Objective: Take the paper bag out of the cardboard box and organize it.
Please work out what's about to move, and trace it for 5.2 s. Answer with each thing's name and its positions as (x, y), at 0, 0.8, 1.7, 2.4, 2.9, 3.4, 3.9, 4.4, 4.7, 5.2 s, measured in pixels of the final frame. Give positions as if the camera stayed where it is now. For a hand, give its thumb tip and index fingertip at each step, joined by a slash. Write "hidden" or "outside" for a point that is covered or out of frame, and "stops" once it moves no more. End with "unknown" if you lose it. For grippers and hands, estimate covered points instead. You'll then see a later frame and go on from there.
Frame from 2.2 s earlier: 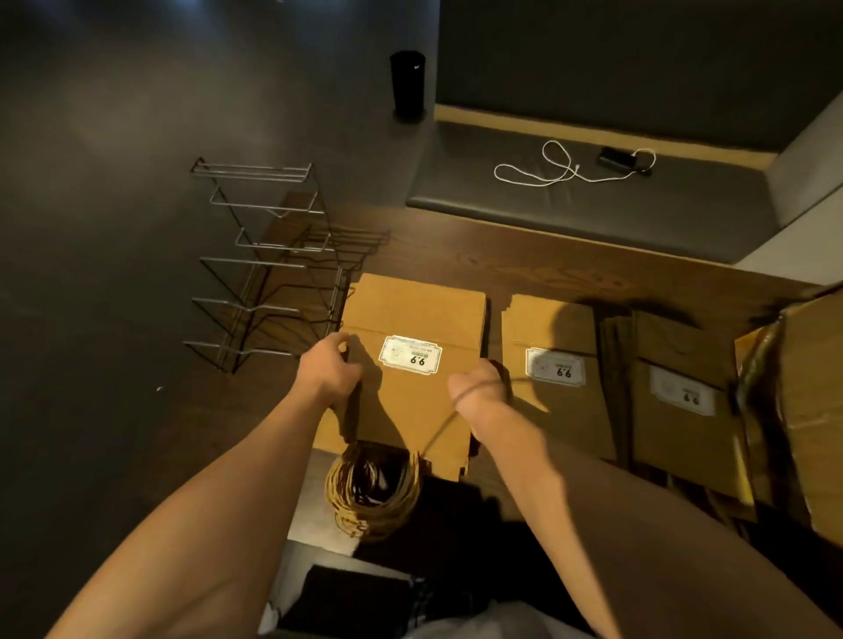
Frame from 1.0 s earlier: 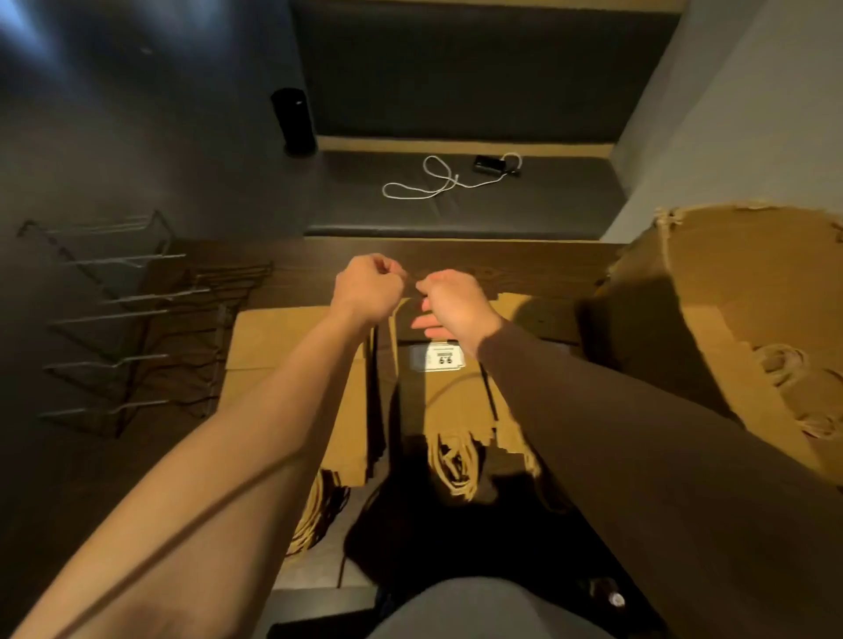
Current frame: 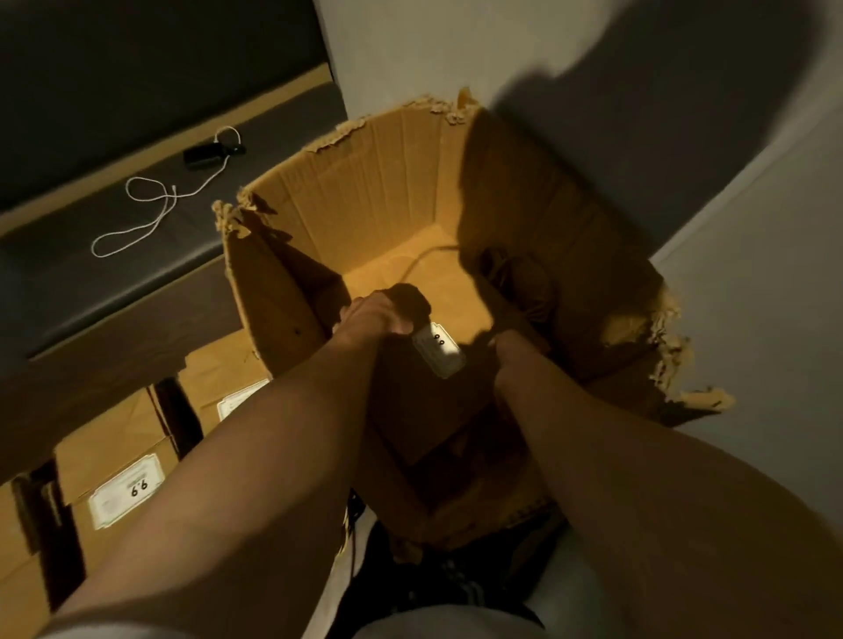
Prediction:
wide brown paper bag: (421, 349) (451, 259) (193, 233) outside outside outside outside outside outside outside
bunch of narrow brown paper bags: hidden hidden hidden outside outside (16, 617) (67, 630) (57, 616) (30, 628) outside
left hand: (405, 330)/(382, 313) (395, 338)/(376, 330) (161, 202)/(177, 194) outside outside outside outside outside outside outside
right hand: (504, 342)/(494, 346) (446, 340)/(443, 332) (321, 218)/(289, 232) outside outside outside outside outside outside outside

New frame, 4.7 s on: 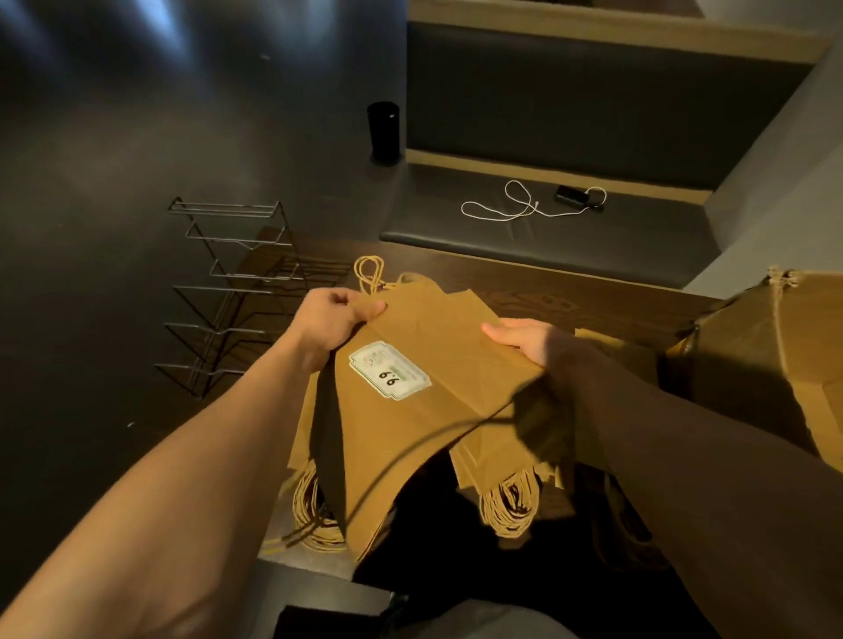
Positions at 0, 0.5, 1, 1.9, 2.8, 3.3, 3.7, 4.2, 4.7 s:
wide brown paper bag: (408, 389) (379, 381) (396, 403) (364, 382) stops
bunch of narrow brown paper bags: (498, 422) (483, 386) (469, 306) (462, 349) (496, 406) (538, 332) (528, 367) (513, 390) (511, 388)
left hand: (385, 309)/(378, 310) (330, 275)/(329, 314) (351, 324)/(363, 321) (338, 350)/(313, 321) (499, 372)/(522, 340) (517, 308)/(517, 315) (520, 355)/(512, 341) (488, 387)/(481, 383) (492, 387)/(476, 388)
right hand: (470, 325)/(472, 332) (477, 337)/(460, 335) (474, 350)/(483, 350) (462, 360)/(470, 350) (518, 375)/(500, 359) (581, 296)/(553, 317) (551, 375)/(563, 347) (546, 399)/(552, 390) (542, 387)/(552, 376)

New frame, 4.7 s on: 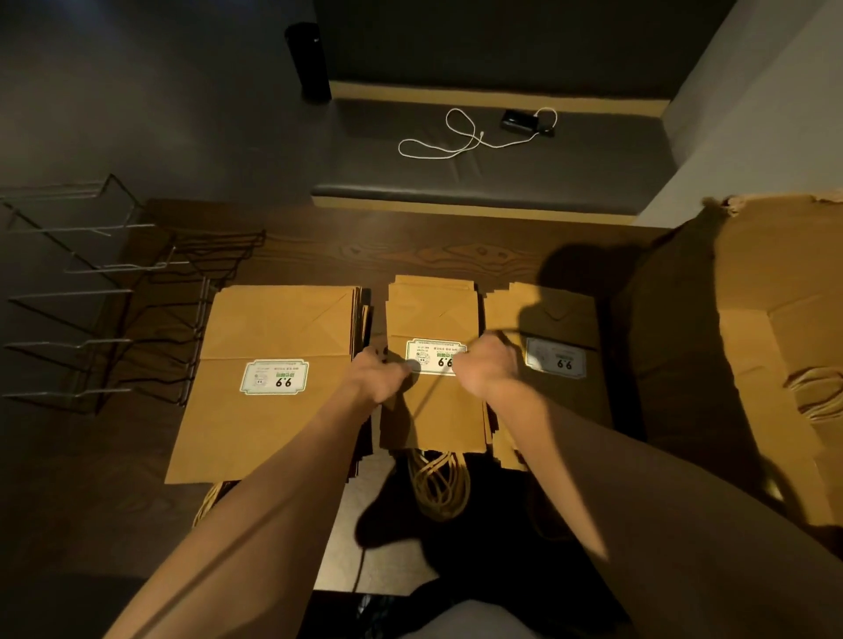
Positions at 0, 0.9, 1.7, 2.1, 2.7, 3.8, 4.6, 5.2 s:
bunch of narrow brown paper bags: (435, 362) (428, 366) (415, 344) (415, 344) (415, 344) (415, 344) (415, 344) hidden
bunch of narrow brown paper bags: (810, 468) (810, 468) (810, 468) (810, 468) (801, 438) (712, 138) (445, 200) (399, 343)
left hand: (415, 364)/(399, 366) (412, 338)/(397, 332) (537, 239)/(542, 241) unknown
right hand: (468, 358)/(481, 342) (411, 295)/(455, 275) (547, 215)/(538, 215) unknown

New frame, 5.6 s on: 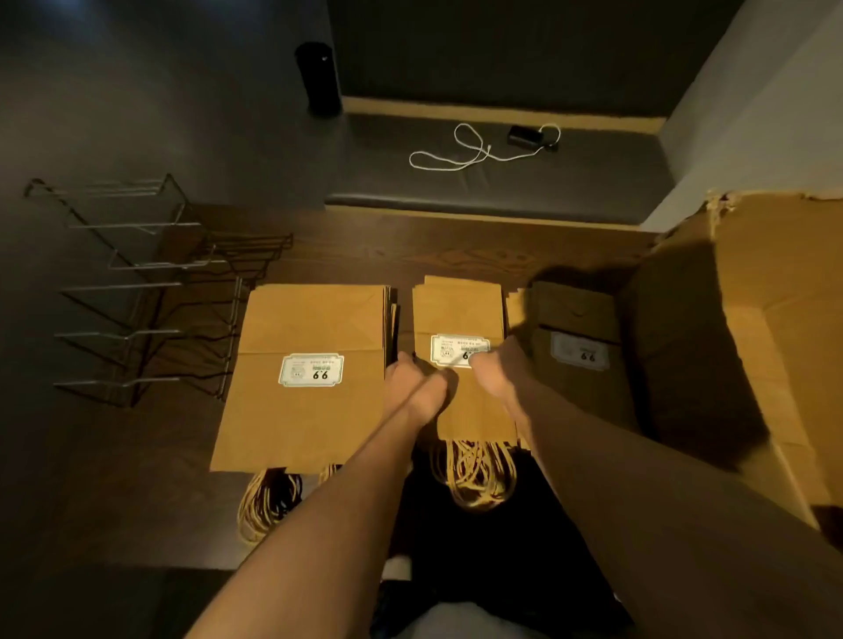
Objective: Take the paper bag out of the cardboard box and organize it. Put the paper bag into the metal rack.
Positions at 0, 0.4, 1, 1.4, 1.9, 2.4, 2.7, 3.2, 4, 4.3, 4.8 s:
wide brown paper bag: (310, 373) (310, 373) (310, 373) (310, 373) (328, 375) hidden hidden hidden hidden hidden hidden
bunch of wide brown paper bags: hidden hidden hidden (313, 378) (313, 380) (298, 328) (273, 272) (328, 272) (160, 95) (79, 113) (108, 228)
left hand: (449, 372)/(420, 365) (451, 391)/(447, 406) (326, 354)/(324, 352) (256, 397)/(250, 406) (254, 384)/(233, 394) (240, 340)/(231, 339) (259, 259)/(188, 167) (295, 231)/(307, 218) (46, 122)/(3, 98) outside (19, 225)/(36, 231)
right hand: (479, 354)/(498, 346) (492, 372)/(500, 364) (390, 338)/(391, 342) (356, 377)/(353, 381) (365, 374)/(363, 386) (360, 327)/(365, 306) (341, 233)/(293, 187) (324, 163)/(299, 109) (252, 105)/(255, 85) (178, 118)/(176, 100) (195, 234)/(213, 214)

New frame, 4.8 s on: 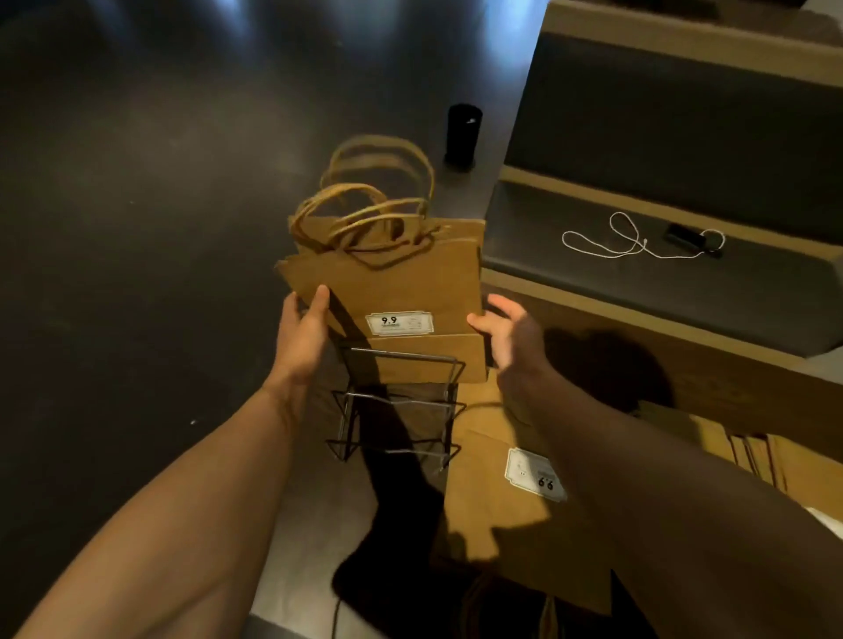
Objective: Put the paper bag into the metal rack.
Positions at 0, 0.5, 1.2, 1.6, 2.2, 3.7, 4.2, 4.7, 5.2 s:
bunch of wide brown paper bags: (527, 481) (527, 481) (527, 481) (529, 479) (537, 484) (600, 408) (654, 402) (590, 300) (498, 245)
left hand: (326, 285)/(320, 284) (302, 280)/(307, 282) (415, 318)/(417, 345) (502, 443)/(492, 450) (504, 471)/(485, 476) (561, 391)/(530, 375) (652, 350)/(643, 309) (541, 335)/(523, 291) (400, 252)/(394, 232)
right hand: (465, 320)/(478, 301) (464, 324)/(486, 301) (526, 357)/(524, 350) (580, 448)/(580, 456) (603, 489)/(607, 489) (688, 422)/(682, 398) (666, 351)/(641, 336) (655, 319)/(661, 310) (587, 246)/(588, 231)

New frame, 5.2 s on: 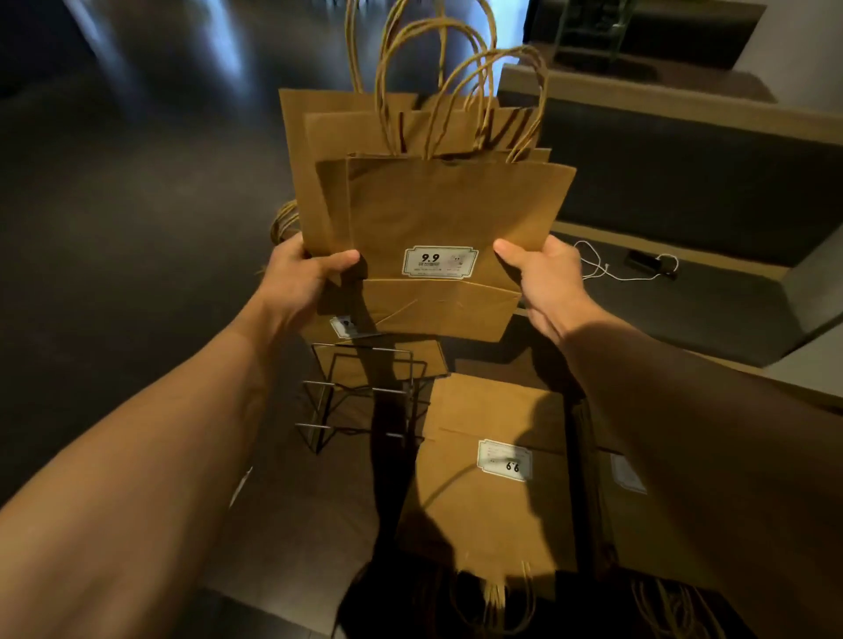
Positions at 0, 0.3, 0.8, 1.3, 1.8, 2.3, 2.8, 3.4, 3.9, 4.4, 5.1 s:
bunch of wide brown paper bags: (432, 244) (403, 264) (359, 316) (363, 317) (362, 335) (363, 330) (359, 333) (353, 325) (354, 323) (340, 315) (340, 315)
single wide brown paper bag: (342, 105) (321, 150) (340, 235) (340, 235) (332, 257) (379, 242) (380, 263) (426, 279) (423, 291) stops
left hand: (353, 250)/(348, 235) (324, 271)/(320, 257) (273, 279)/(263, 267) (266, 250)/(267, 243) (269, 265)/(289, 288) (244, 247)/(270, 273) (245, 252)/(264, 270) (253, 265)/(271, 288) (257, 287)/(256, 299) (453, 407)/(454, 415) (454, 461)/(442, 471)
right hand: (500, 241)/(501, 231) (461, 257)/(459, 248) (419, 297)/(428, 284) (413, 290)/(419, 295) (394, 287)/(401, 267) (430, 281)/(427, 266) (420, 292)/(425, 278) (442, 339)/(436, 332) (455, 330)/(445, 327) (524, 421)/(530, 426) (540, 464)/(553, 471)

